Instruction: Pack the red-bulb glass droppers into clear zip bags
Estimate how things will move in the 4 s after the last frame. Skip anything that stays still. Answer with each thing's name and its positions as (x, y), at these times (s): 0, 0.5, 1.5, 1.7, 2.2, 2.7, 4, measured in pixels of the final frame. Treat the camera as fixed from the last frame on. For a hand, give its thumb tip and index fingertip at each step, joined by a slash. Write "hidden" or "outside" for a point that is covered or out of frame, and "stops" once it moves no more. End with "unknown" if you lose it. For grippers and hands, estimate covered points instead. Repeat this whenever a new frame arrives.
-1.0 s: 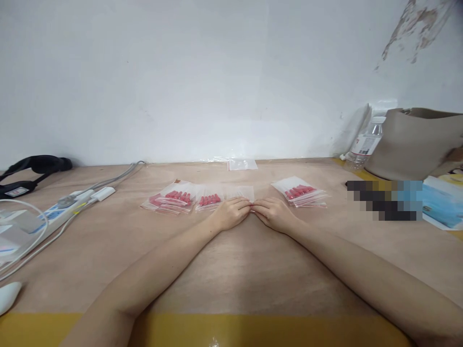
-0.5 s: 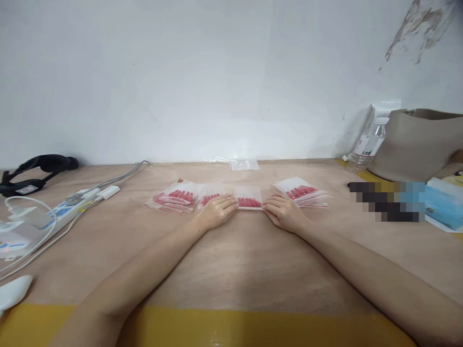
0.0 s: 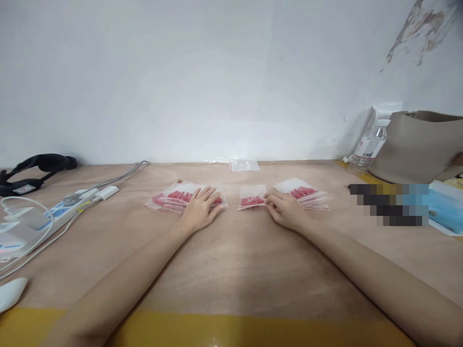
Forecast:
clear zip bag of red-bulb droppers: (252, 198) (287, 188) (282, 192) stops
clear zip bag of red-bulb droppers: (211, 198) (221, 198) (233, 198) (234, 198) (235, 197) (235, 197) (245, 193)
left hand: (221, 206)/(220, 194) (229, 210)/(230, 199) (237, 214)/(238, 199) (237, 214)/(239, 199) (242, 210)/(245, 207) (243, 208)/(244, 210) (212, 191)/(206, 181)
right hand: (269, 203)/(267, 205) (301, 192)/(305, 192) (251, 208)/(246, 209) (251, 206)/(249, 208) (248, 206)/(248, 207) (246, 208)/(246, 208) (261, 197)/(257, 198)

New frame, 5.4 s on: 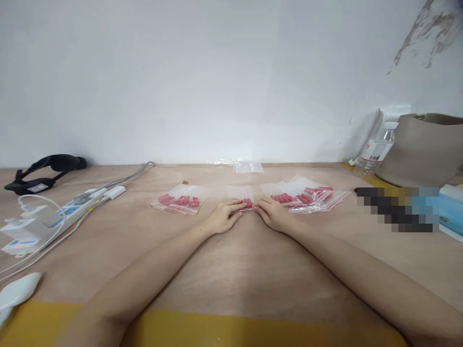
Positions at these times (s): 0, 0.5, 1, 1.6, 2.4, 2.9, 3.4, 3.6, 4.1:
clear zip bag of red-bulb droppers: (241, 199) (243, 199) (243, 200) (242, 200) (247, 199) (253, 191) (279, 196) (284, 194) (284, 194)
clear zip bag of red-bulb droppers: (189, 198) (189, 198) (189, 198) (189, 198) (189, 198) (190, 197) (198, 199) (226, 201) (247, 201)
left hand: (243, 213)/(249, 204) (241, 216)/(244, 202) (236, 211)/(234, 214) (247, 212)/(249, 214) (234, 207)/(234, 209) (207, 196)/(208, 189) (203, 212)/(204, 201) (231, 213)/(227, 198) (245, 219)/(250, 213)
right hand: (256, 210)/(253, 210) (258, 208)/(256, 210) (257, 209)/(258, 211) (251, 212)/(252, 214) (262, 208)/(262, 208) (270, 196)/(262, 194) (295, 207)/(296, 200) (266, 214)/(265, 209) (262, 219)/(257, 213)

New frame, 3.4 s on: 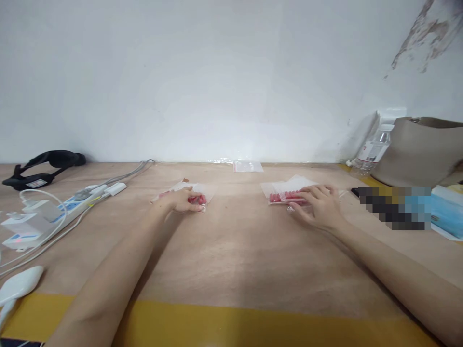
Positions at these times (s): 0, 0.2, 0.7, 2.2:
clear zip bag of red-bulb droppers: (199, 197) (227, 198) (247, 198) (243, 199)
left hand: (204, 209)/(204, 198) (231, 210)/(227, 196) (245, 216)/(250, 210) (250, 211)/(252, 213)
right hand: (294, 205)/(295, 198) (265, 212)/(265, 207) (261, 216)/(257, 211) (256, 209)/(254, 211)

